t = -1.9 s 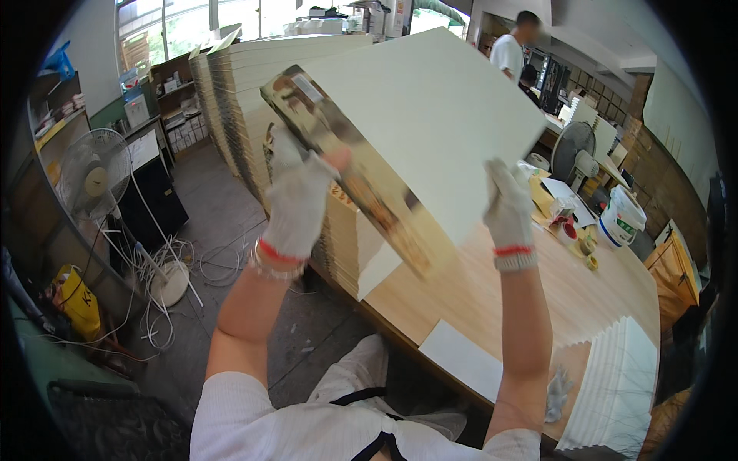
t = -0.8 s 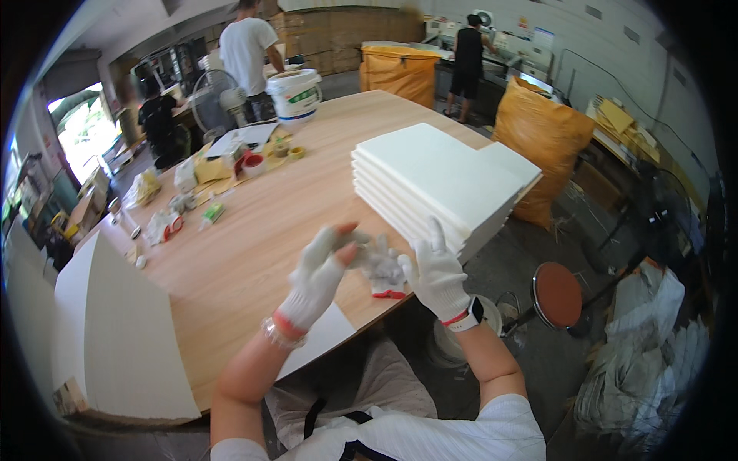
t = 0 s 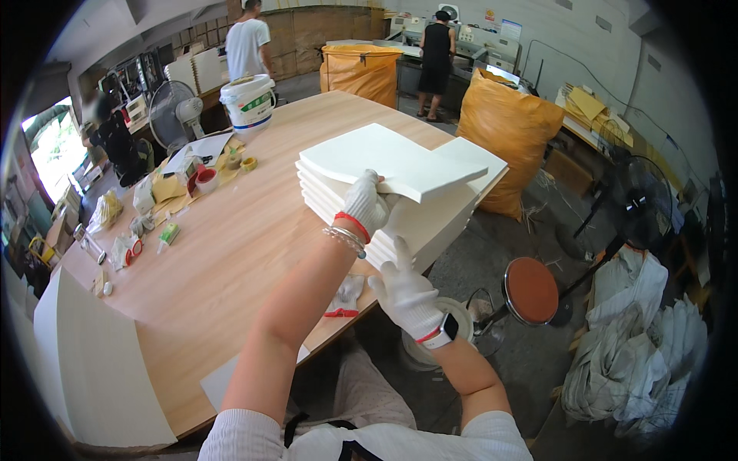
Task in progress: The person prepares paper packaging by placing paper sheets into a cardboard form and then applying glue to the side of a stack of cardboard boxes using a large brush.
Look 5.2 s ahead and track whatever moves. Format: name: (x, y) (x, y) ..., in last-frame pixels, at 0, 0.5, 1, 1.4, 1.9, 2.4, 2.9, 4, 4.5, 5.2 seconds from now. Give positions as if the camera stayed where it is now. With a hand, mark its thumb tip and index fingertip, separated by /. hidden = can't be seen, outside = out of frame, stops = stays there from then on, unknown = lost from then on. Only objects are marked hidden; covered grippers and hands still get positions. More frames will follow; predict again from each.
white paper bundle with printed flap: (392, 160) (232, 290) (216, 309) (221, 309) (221, 309) (206, 308) (214, 303) (210, 302) (212, 303) (190, 313)
loose gray work glove with red cuff: (346, 295) (346, 295) (346, 295) (346, 295) (346, 295) (346, 295) (346, 295) (193, 384) (327, 287) (327, 287)
left hand: (370, 170)/(378, 175) (195, 321)/(203, 305) (195, 345)/(193, 349) (224, 402)/(202, 384) (225, 406)/(201, 384) (232, 396)/(218, 359) (212, 372)/(210, 377) (226, 351)/(266, 336) (214, 359)/(229, 324) (184, 355)/(192, 361)
right hand: (377, 279)/(388, 269) (307, 259)/(296, 272) (271, 297)/(274, 299) (272, 299)/(278, 298) (271, 299)/(276, 298) (272, 324)/(274, 323) (275, 329)/(280, 324) (226, 400)/(221, 395) (270, 302)/(283, 300) (229, 267)/(227, 263)

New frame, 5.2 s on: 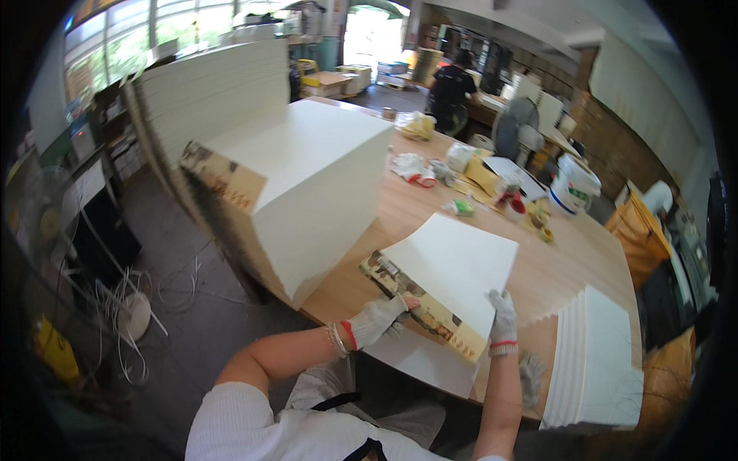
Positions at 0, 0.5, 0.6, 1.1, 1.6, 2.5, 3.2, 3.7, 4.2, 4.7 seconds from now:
white paper bundle with printed flap: (444, 280) (299, 134) (294, 143) (304, 131) stops
white paper bundle with printed flap: (609, 357) (609, 357) (609, 357) (609, 357) (609, 357) (555, 330) (448, 298) (445, 300) (448, 299) (458, 294)
left hand: (416, 298)/(408, 305) (225, 134)/(201, 118) (223, 147)/(193, 137) (216, 168)/(204, 151) (585, 374)/(572, 379) (522, 296)/(526, 302) (403, 288)/(396, 286) (357, 337)/(370, 312) (360, 335)/(371, 312) (383, 350)/(415, 328)
right hand: (493, 289)/(489, 283) (389, 125)/(384, 139) (360, 129)/(363, 147) (406, 198)/(392, 200) (531, 414)/(539, 412) (574, 383)/(563, 372) (483, 330)/(480, 331) (482, 332)/(481, 334) (481, 332)/(484, 336) (474, 352)/(469, 353)

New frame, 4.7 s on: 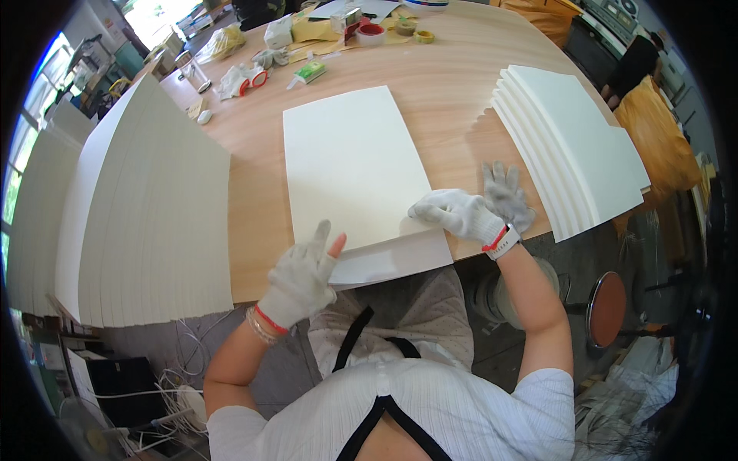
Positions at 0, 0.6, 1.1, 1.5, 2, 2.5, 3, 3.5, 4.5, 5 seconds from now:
white paper bundle with printed flap: (352, 167) (360, 168) (341, 157) (352, 156) (349, 163) (339, 160) (207, 137) (79, 205) (72, 190) (72, 190)
white paper bundle with printed flap: (580, 138) (580, 138) (580, 138) (580, 138) (580, 138) (580, 138) (580, 138) (580, 138) (580, 138) (574, 122)
loose gray work glove with red cuff: (507, 197) (507, 197) (396, 238) (302, 258) (497, 190) stops
left hand: (331, 280)/(338, 237) (322, 228)/(341, 191) (342, 225)/(400, 209) (340, 226)/(399, 224) (324, 234)/(362, 192) (340, 221)/(344, 236) (194, 283)/(171, 232) (66, 280)/(60, 298) (576, 157)/(581, 185) (579, 130)/(579, 141)
right hand: (421, 213)/(419, 213) (411, 212)/(418, 198) (411, 245)/(405, 235) (334, 284)/(326, 269) (423, 187)/(426, 193) (407, 138)/(397, 147) (344, 80)/(330, 68) (104, 138)/(138, 136) (533, 228)/(538, 221) (535, 226)/(551, 225)

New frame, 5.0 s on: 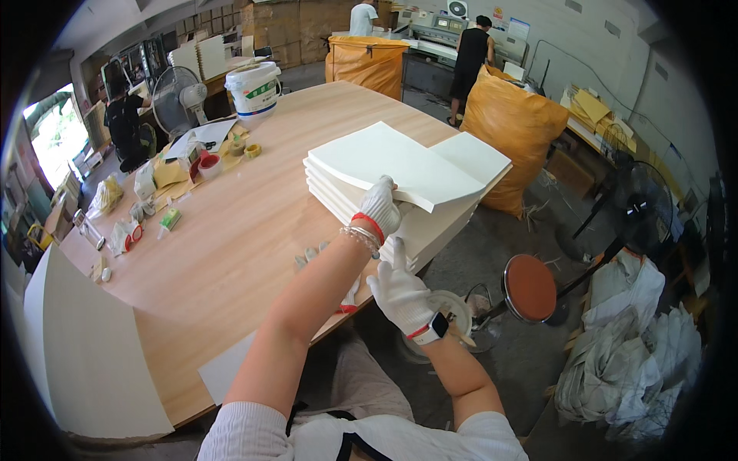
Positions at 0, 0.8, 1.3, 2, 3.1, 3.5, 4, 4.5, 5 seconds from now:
white paper bundle with printed flap: (394, 165) (223, 291) (226, 293) (217, 294) (211, 291) (208, 283) (208, 290) (216, 292) (171, 298)
loose gray work glove with red cuff: (314, 260) (314, 260) (314, 260) (314, 260) (316, 283) (205, 376) (311, 285) (330, 278) (330, 278)
left hand: (385, 175)/(392, 183) (190, 332)/(192, 326) (195, 348)/(187, 346) (227, 390)/(198, 361) (238, 340)/(266, 318) (229, 339)/(268, 320) (216, 346)/(266, 326) (238, 357)/(259, 362) (175, 355)/(187, 360)
right hand: (373, 279)/(389, 270) (272, 280)/(276, 281) (273, 283)/(276, 282) (268, 295)/(276, 291) (327, 279)/(325, 268) (221, 386)/(219, 379) (328, 279)/(321, 274) (262, 278)/(271, 284) (222, 247)/(217, 245)

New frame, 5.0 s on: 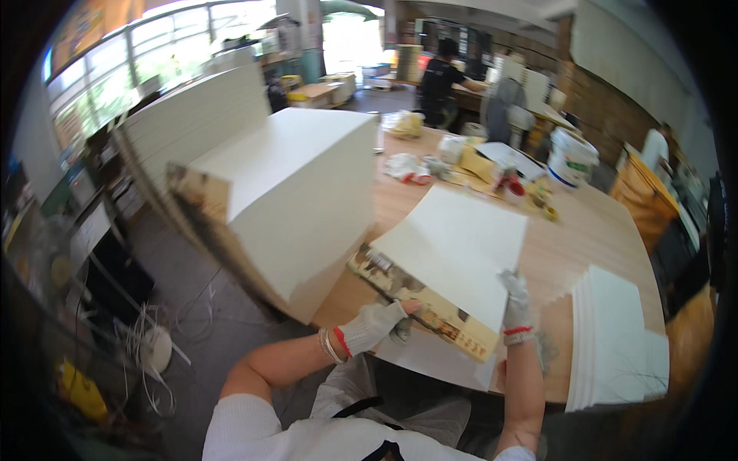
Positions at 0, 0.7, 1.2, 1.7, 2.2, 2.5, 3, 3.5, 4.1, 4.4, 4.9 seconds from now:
white paper bundle with printed flap: (450, 263) (266, 147) (294, 134) stops
white paper bundle with printed flap: (617, 334) (617, 334) (617, 334) (617, 334) (627, 330) (628, 321) (468, 294) (460, 292) (458, 295) (459, 293) (466, 288)
left hand: (416, 301)/(412, 311) (198, 174)/(176, 176) (177, 176)/(184, 167) (591, 335)/(585, 341) (612, 333)/(608, 338) (598, 296)/(600, 303) (418, 289)/(422, 285) (413, 291)/(403, 292) (378, 349)/(382, 319) (378, 349)/(381, 317) (398, 350)/(427, 332)
right hand: (507, 268)/(500, 261) (328, 127)/(345, 154) (472, 303)/(481, 290) (549, 385)/(555, 375) (537, 385)/(542, 380) (563, 379)/(568, 368) (505, 322)/(500, 329) (498, 317)/(496, 320) (497, 318)/(499, 322) (497, 317)/(503, 321) (492, 349)/(488, 347)

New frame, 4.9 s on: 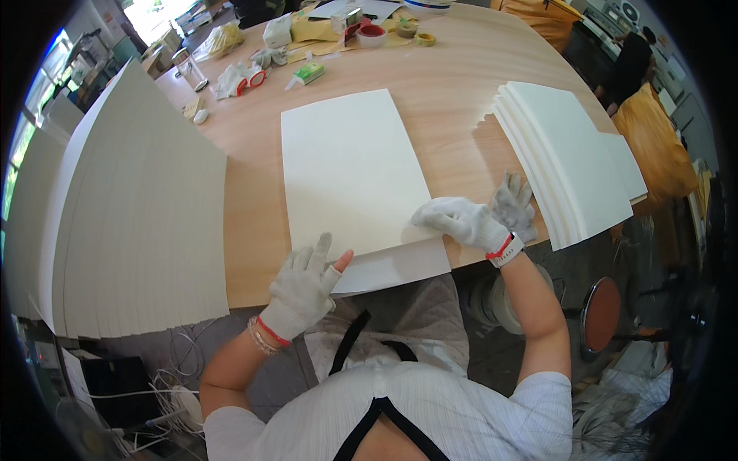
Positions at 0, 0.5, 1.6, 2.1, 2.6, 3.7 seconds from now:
white paper bundle with printed flap: (352, 173) (355, 171) (363, 164) (363, 173) (344, 173) (53, 217)
loose gray work glove with red cuff: (513, 207) (513, 207) (296, 267) (512, 204) stops
left hand: (324, 283)/(338, 249) (311, 251)/(301, 229) (336, 230)/(399, 228) (322, 241)/(368, 198) (336, 235)/(351, 250) (47, 290)/(47, 286)
right hand: (425, 226)/(421, 223) (409, 228)/(415, 217) (304, 286)/(303, 275) (432, 191)/(433, 196) (405, 157)/(402, 171) (79, 135)/(116, 138)

